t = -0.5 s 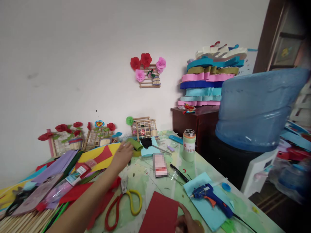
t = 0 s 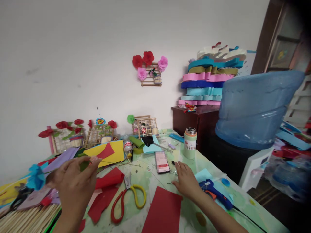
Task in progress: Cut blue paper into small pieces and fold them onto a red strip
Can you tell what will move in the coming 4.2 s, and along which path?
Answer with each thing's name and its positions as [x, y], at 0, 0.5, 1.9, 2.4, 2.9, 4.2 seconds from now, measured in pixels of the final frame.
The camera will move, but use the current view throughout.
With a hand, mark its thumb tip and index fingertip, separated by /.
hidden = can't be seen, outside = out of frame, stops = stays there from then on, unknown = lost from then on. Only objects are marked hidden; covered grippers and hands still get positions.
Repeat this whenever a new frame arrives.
red crepe paper roll: [104, 180] [104, 180] [104, 180] [104, 180] [96, 183] [104, 162]
thin green wire stem: hidden hidden hidden hidden [151, 182] [153, 175]
right hand: [176, 182]/[176, 164] [175, 162]/[176, 154] unknown

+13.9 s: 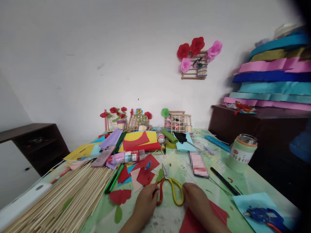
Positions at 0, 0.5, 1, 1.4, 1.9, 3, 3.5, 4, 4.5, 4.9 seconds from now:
blue paper flower on a leafy stem: [148, 166] [144, 163] [142, 165] [133, 170] [148, 157] [156, 151] [156, 154] stops
red and yellow scissors: [167, 182] [167, 182] [167, 182] [167, 182] [167, 182] [167, 182] [167, 182] [166, 181] [161, 167] [161, 151]
thin green wire stem: [183, 184] [177, 198] [173, 200] [173, 205] [173, 212] [197, 185] [213, 182] [221, 186] stops
left hand: [157, 190]/[160, 192] [165, 190]/[167, 193] [161, 186]/[161, 188] [159, 185]/[159, 185] [174, 208]/[173, 208] [145, 181]/[146, 181] [165, 200]/[165, 195] [153, 192]/[160, 187] [148, 184]/[155, 173] [136, 162]/[135, 148]
right hand: [185, 187]/[184, 195] [181, 204]/[180, 211] [179, 211]/[176, 213] [177, 221]/[173, 221] [176, 225]/[174, 226] [209, 193]/[208, 196] [212, 191]/[208, 192] [205, 166]/[208, 167] [175, 162]/[168, 168] [172, 151]/[170, 157]

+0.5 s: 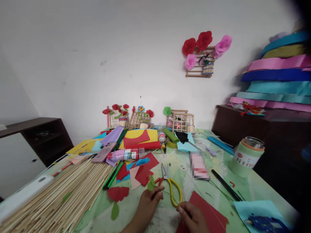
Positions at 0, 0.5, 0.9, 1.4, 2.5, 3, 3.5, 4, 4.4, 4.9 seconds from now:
blue paper flower on a leafy stem: [142, 162] [140, 163] [131, 168] [146, 155] [156, 149] [156, 152] stops
red and yellow scissors: [166, 183] [166, 183] [166, 183] [166, 183] [166, 183] [166, 183] [164, 181] [160, 167] [159, 151] [151, 151]
thin green wire stem: [174, 199] [170, 202] [170, 207] [169, 213] [197, 187] [214, 185] [221, 190] stops
left hand: [162, 191]/[164, 194] [158, 187]/[159, 188] [156, 185]/[156, 185] [171, 210]/[170, 210] [143, 179]/[144, 180] [162, 201]/[163, 195] [151, 191]/[157, 187] [145, 184]/[153, 173] [133, 161]/[132, 147] [132, 154]/[138, 160]
right hand: [178, 207]/[176, 213] [176, 213]/[173, 215] [173, 223]/[169, 222] [171, 228]/[170, 228] [209, 196]/[207, 200] [211, 195]/[207, 196] [205, 169]/[209, 170] [174, 163]/[167, 168] [171, 153]/[168, 158] [164, 149]/[160, 152]

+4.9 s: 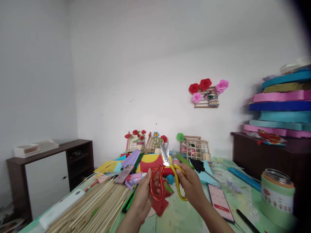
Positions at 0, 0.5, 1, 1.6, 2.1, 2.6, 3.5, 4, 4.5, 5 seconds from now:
red and yellow scissors: [167, 171] [164, 167] [171, 173] [168, 179] [168, 194] [168, 198] [169, 200] stops
left hand: [154, 171]/[158, 177] [146, 172]/[148, 174] [156, 185]/[159, 191] [154, 189]/[155, 195] [156, 198]/[156, 199] [156, 199]/[156, 202] [180, 227]/[173, 215] [172, 215]/[168, 210] [180, 231]/outside outside
right hand: [177, 169]/[174, 172] [173, 166]/[170, 169] [170, 173]/[166, 177] [182, 190]/[180, 201] [223, 217]/[226, 229] outside [227, 227]/outside outside outside outside

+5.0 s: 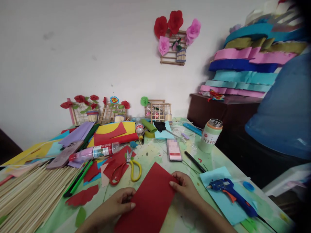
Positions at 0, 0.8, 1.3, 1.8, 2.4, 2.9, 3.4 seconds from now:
red and yellow scissors: [128, 165] [128, 165] [128, 165] [128, 165] [128, 165] [127, 164] [134, 158]
dark red paper sheet: [148, 201] [150, 197] [153, 191] [155, 183] stops
left hand: [138, 204]/[140, 201] [142, 202]/[146, 201] [139, 192]/[139, 195] [133, 148]/[130, 148] [120, 166]/[118, 166] [117, 163]/[117, 165] [124, 160]/[130, 156]
right hand: [169, 182]/[170, 182] [169, 179]/[170, 183] [174, 173]/[174, 176] [175, 170]/[175, 174] [175, 174]/[175, 166] unknown

